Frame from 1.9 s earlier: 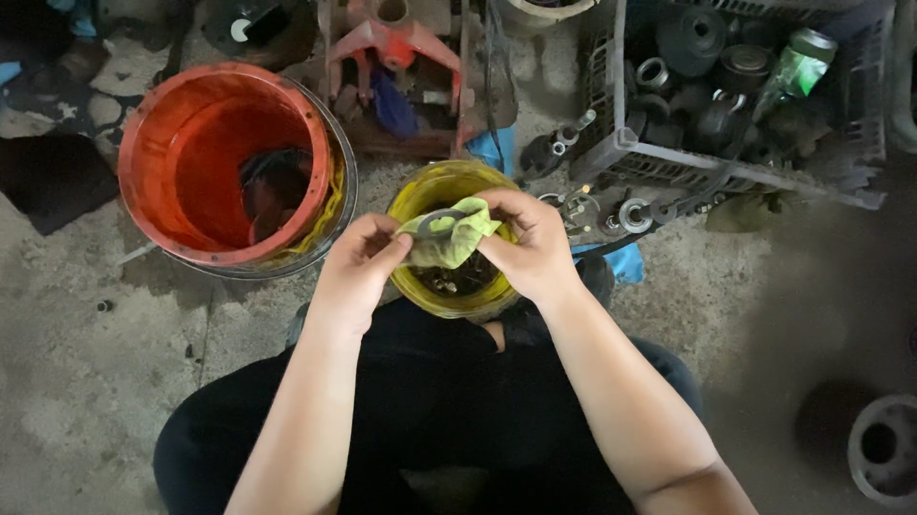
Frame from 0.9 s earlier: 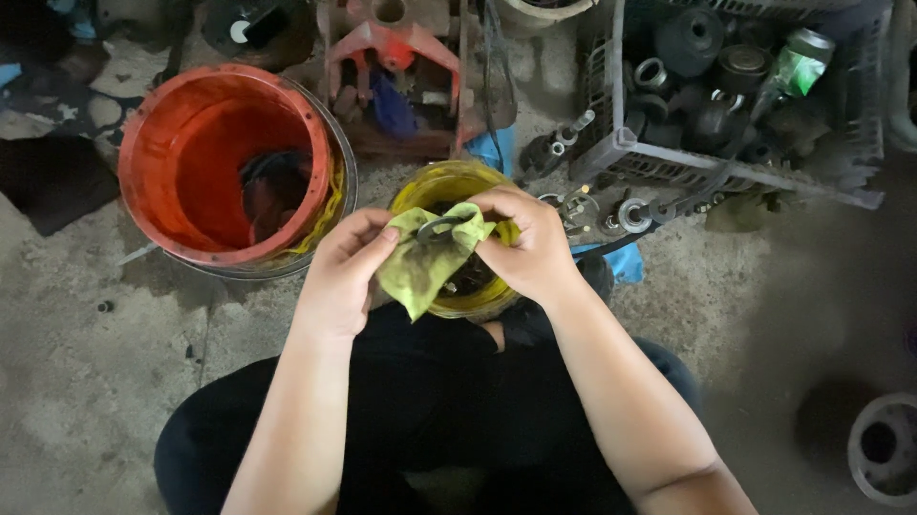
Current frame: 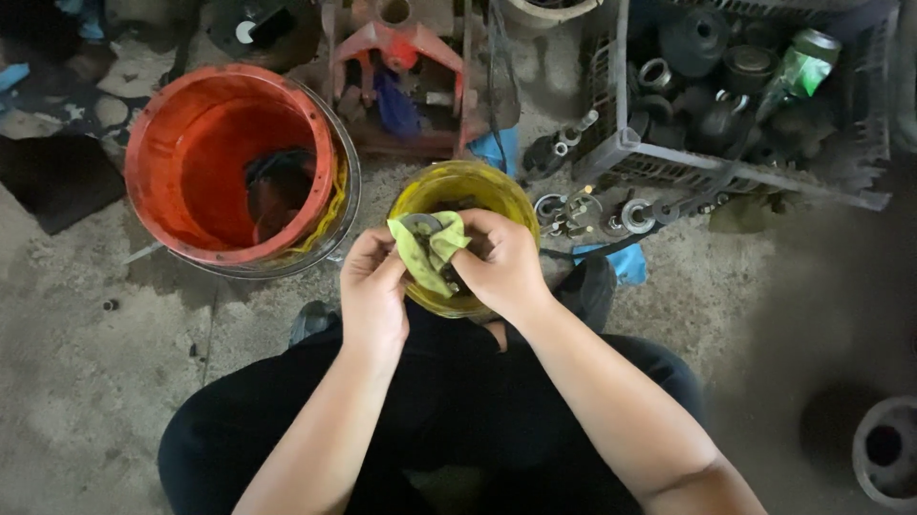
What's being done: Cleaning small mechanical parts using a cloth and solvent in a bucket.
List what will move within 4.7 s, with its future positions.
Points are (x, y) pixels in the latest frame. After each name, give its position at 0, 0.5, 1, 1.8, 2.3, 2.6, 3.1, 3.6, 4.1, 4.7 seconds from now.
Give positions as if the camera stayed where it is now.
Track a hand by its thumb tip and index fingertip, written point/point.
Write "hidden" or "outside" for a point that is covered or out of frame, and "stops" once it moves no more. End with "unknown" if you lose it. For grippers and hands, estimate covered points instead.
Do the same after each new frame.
flat metal washer: (421, 225) (420, 224) (425, 241) (429, 237) (439, 245) (510, 194) (597, 114) (582, 114) (574, 116) (568, 124)
left hand: (405, 243)/(406, 237) (399, 236)/(400, 220) (398, 244)/(402, 239) (398, 234)/(404, 230) (406, 240)/(415, 235) (403, 236)/(412, 239) (415, 241)/(422, 242) stops
right hand: (446, 246)/(441, 228) (446, 251)/(439, 226) (458, 253)/(443, 235) (457, 268)/(432, 207) (452, 275)/(438, 221) (506, 230)/(520, 172) (587, 139)/(620, 108) (573, 137)/(599, 100) (568, 140)/(587, 103) (561, 148)/(580, 113)

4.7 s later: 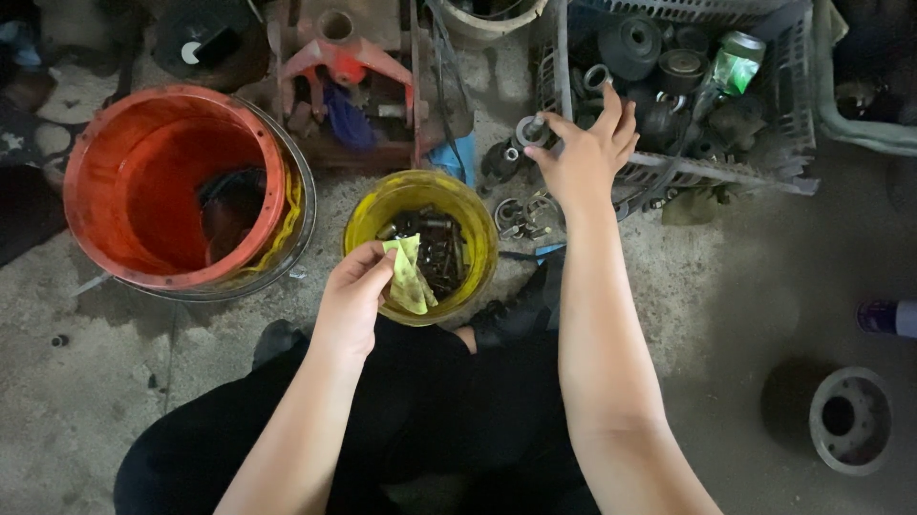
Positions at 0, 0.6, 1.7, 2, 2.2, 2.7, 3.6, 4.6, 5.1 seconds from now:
right hand: (528, 154)/(545, 120) (522, 158)/(540, 134) (518, 159)/(540, 139) (519, 160)/(539, 138) (519, 160)/(539, 137) (518, 162)/(539, 134) (519, 162)/(540, 132) (519, 162)/(539, 128) (583, 125)/(609, 71)

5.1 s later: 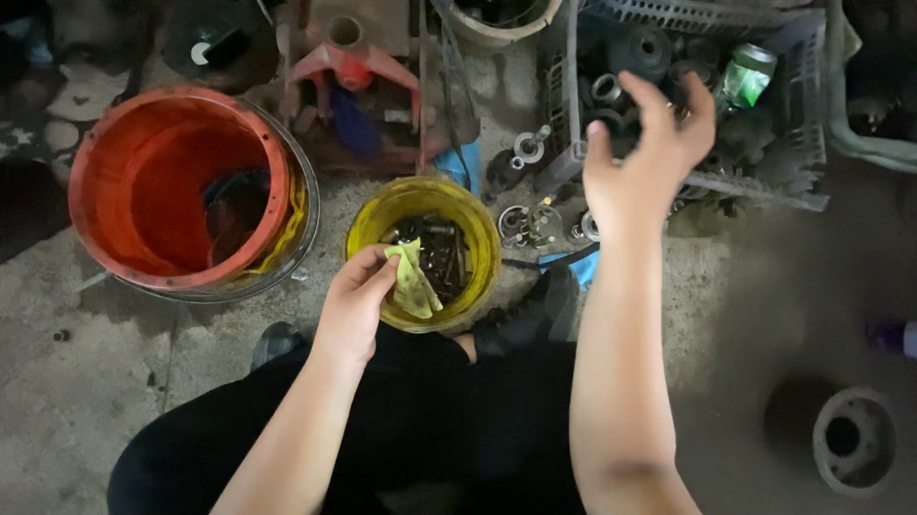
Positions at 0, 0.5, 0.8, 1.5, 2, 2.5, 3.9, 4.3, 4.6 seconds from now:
yellow-green cloth: (413, 280) (408, 287) (402, 290) (420, 256) (422, 189) (417, 252) hidden (409, 253) (409, 259)
left hand: (394, 263)/(404, 257) (383, 274)/(388, 251) (362, 254)/(388, 246) (389, 260)/(391, 253) (333, 244)/(331, 234) (334, 243)/(335, 238) (342, 243)/(345, 241) stops
right hand: (592, 138)/(621, 86) (414, 268)/(387, 222) (411, 285)/(420, 267) (433, 221)/(426, 221) (433, 207)/(438, 197) (421, 248)/(434, 252) (401, 236)/(388, 240) (405, 230)/(390, 233) (403, 228)/(387, 234)

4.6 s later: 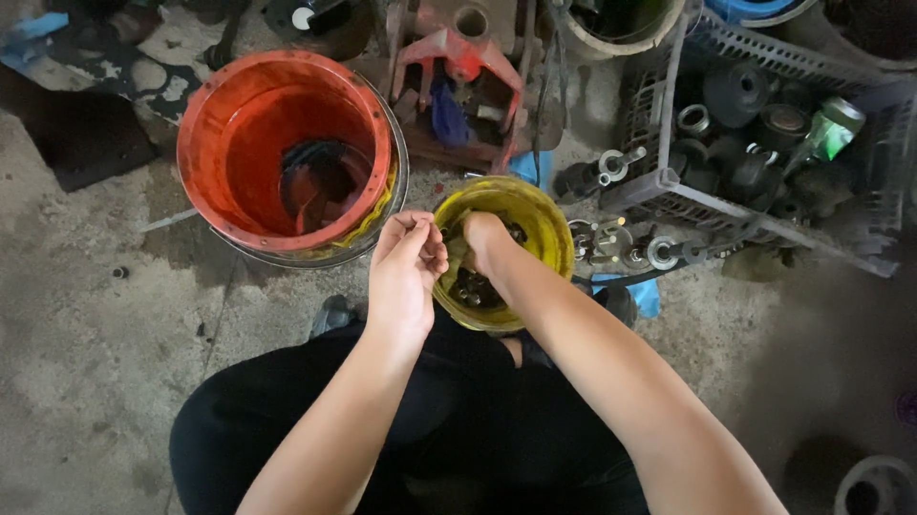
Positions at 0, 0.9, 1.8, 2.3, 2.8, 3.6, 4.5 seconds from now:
yellow-green cloth: (456, 249) (457, 246) (454, 244) (461, 236) (500, 240) (498, 236) (505, 233)
small shiny metal sleeve: hidden hidden hidden (454, 234) (497, 234) (495, 238) (486, 232)
left hand: (420, 224)/(426, 221) (422, 221)/(427, 218) (424, 218)/(427, 217) (416, 216)/(419, 214) (452, 237)/(464, 221) (479, 246)/(477, 227) (471, 237)/(478, 213)
right hand: (455, 217)/(438, 221) (452, 215)/(440, 219) (450, 229)/(440, 228) (468, 218)/(456, 211) (537, 221)/(508, 206) (539, 230)/(520, 204) (544, 219)/(541, 207)

